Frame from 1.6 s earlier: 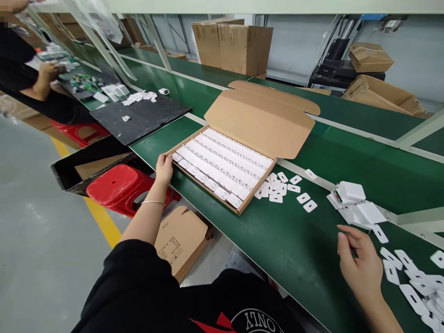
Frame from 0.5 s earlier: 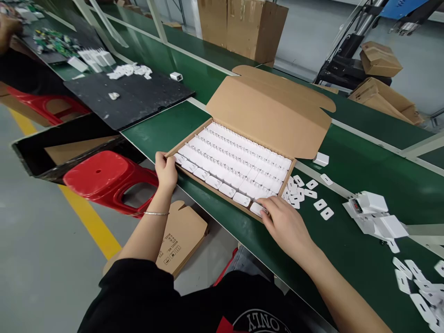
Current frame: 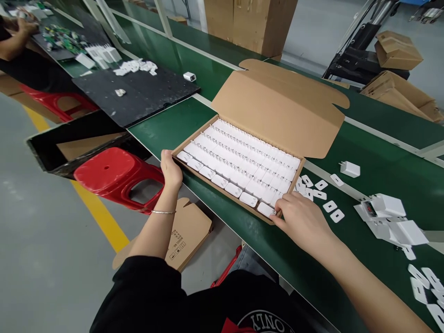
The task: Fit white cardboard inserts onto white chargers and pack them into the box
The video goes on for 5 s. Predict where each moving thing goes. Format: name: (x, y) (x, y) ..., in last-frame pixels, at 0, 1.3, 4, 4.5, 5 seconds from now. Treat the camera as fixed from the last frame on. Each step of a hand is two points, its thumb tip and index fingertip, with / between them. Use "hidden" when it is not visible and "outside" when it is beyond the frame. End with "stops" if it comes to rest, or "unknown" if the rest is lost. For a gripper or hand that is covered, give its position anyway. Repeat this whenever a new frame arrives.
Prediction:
left hand: (164, 150)/(173, 158) (179, 158)/(186, 154) unknown
right hand: (274, 213)/(279, 218) (326, 142)/(325, 143) (309, 147)/(302, 157) (301, 141)/(302, 148) (302, 151)/(303, 157)

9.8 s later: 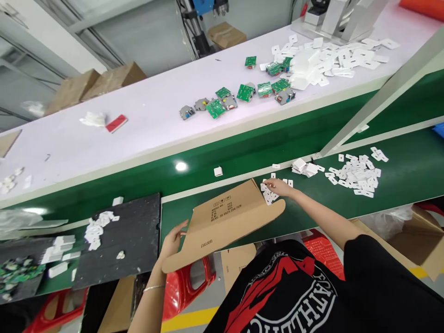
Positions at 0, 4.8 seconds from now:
right hand: (265, 188)/(257, 181) (233, 229)/(234, 199)

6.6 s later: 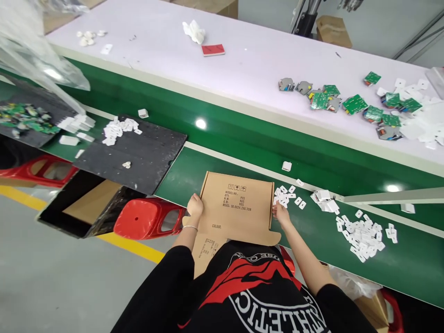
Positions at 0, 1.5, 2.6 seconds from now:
brown cardboard box of white chargers: (236, 207) (236, 199) (239, 178)
right hand: (273, 200)/(271, 205) (272, 185)/(276, 196) (284, 161)/(279, 171)

